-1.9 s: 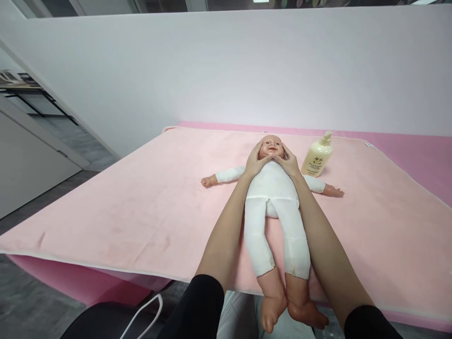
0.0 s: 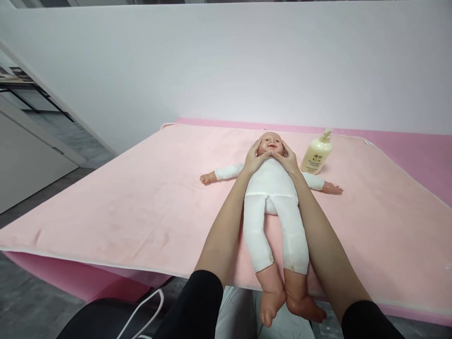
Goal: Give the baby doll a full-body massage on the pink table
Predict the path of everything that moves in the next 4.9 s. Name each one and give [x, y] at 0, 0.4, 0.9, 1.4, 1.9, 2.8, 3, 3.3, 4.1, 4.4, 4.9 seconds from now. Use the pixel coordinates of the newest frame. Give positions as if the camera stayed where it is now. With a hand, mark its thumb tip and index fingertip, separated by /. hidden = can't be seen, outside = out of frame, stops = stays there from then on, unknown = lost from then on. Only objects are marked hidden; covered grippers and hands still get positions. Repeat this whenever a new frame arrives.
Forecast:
left hand: [271, 150]/[263, 138] [269, 148]/[264, 137] [271, 151]/[263, 138] [268, 147]/[264, 137] [268, 147]/[264, 138] [265, 146]/[264, 137] [270, 149]/[263, 137] [271, 151]/[264, 138] [265, 146]/[263, 137] [264, 145]/[263, 138] [260, 141]/[261, 138]
right hand: [272, 151]/[280, 139] [276, 148]/[281, 139] [272, 151]/[281, 139] [276, 149]/[280, 139] [280, 145]/[279, 140] [280, 145]/[280, 140] [274, 150]/[281, 140] [271, 153]/[279, 139] [276, 149]/[279, 139] [277, 148]/[279, 139] [284, 141]/[280, 143]

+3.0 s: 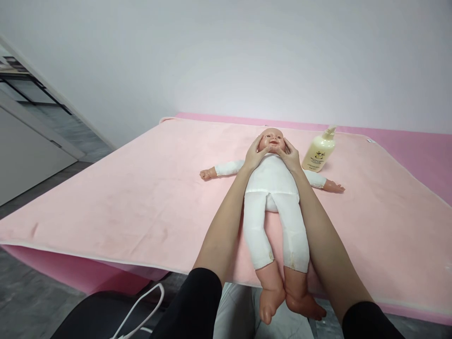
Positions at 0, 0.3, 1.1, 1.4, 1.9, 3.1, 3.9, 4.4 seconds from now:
left hand: [271, 146]/[265, 134] [272, 148]/[265, 134] [267, 142]/[265, 133] [266, 141]/[264, 134] [261, 137]/[262, 135] [301, 129]/[318, 124] [296, 129]/[318, 125] [295, 128]/[318, 124]
right hand: [275, 147]/[282, 137] [272, 149]/[281, 136] [278, 146]/[281, 135] [279, 145]/[281, 136] [286, 138]/[281, 140] [333, 131]/[329, 117] [334, 132]/[322, 123] [334, 133]/[327, 121]

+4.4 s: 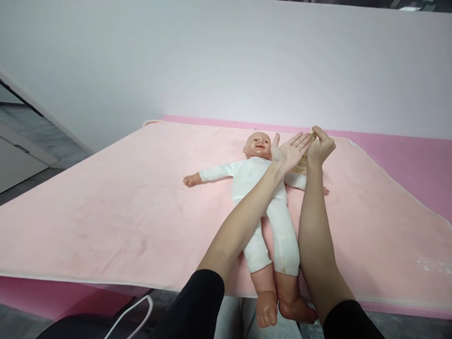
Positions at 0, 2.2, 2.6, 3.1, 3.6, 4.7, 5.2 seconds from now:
left hand: [280, 133]/[302, 128] [257, 186]/[264, 182] [263, 197]/[272, 193] [253, 181]/[249, 168] [236, 180]/[245, 170] [261, 192]/[269, 182] [239, 180]/[246, 168]
right hand: [317, 137]/[311, 126] [345, 137]/[340, 136] [280, 181]/[278, 186] [266, 186]/[260, 188] [248, 192]/[240, 184] [271, 174]/[271, 165] [247, 197]/[233, 197]

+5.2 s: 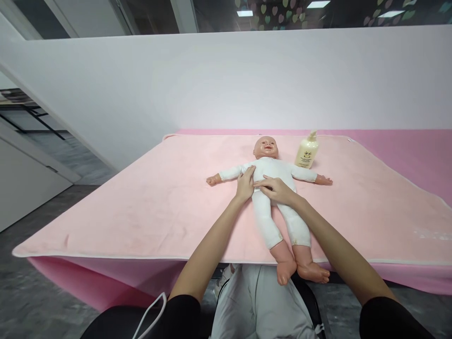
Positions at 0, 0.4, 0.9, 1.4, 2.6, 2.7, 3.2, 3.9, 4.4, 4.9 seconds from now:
left hand: [252, 177]/[257, 167] [246, 182]/[255, 169] [260, 184]/[273, 179] [277, 181]/[278, 172] [253, 175]/[262, 168] [264, 179]/[273, 175] [280, 187]/[284, 181] [257, 173]/[256, 164] [254, 175]/[255, 168] [256, 175]/[260, 163]
right hand: [261, 188]/[250, 190] [261, 184]/[254, 178] [271, 173]/[269, 165] [285, 171]/[281, 164] [276, 172]/[276, 163] [281, 171]/[280, 164] [285, 170]/[281, 164] [262, 187]/[253, 186] [265, 178]/[264, 169] [279, 172]/[282, 162]

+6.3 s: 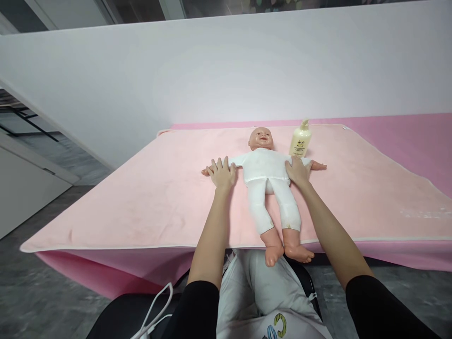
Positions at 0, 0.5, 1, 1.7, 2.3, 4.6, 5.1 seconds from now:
left hand: [232, 165]/[227, 157] [224, 164]/[213, 160] [239, 164]/[241, 160] [220, 161]/[222, 160] [244, 158]/[238, 146] unknown
right hand: [289, 161]/[290, 159] [295, 162]/[298, 158] [295, 167]/[290, 162] [310, 159]/[296, 157] [306, 153]/[313, 150] unknown

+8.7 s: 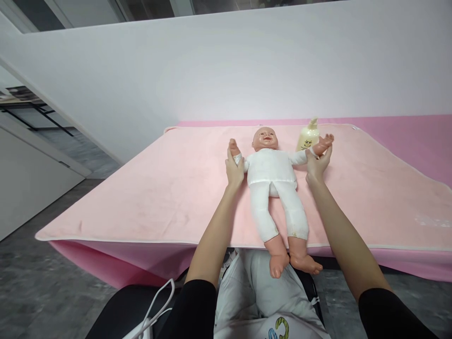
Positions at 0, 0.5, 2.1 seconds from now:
left hand: [242, 158]/[231, 146] [251, 164]/[258, 154] [242, 158]/[233, 143]
right hand: [308, 149]/[324, 136] [288, 164]/[276, 153] [296, 155]/[309, 139]

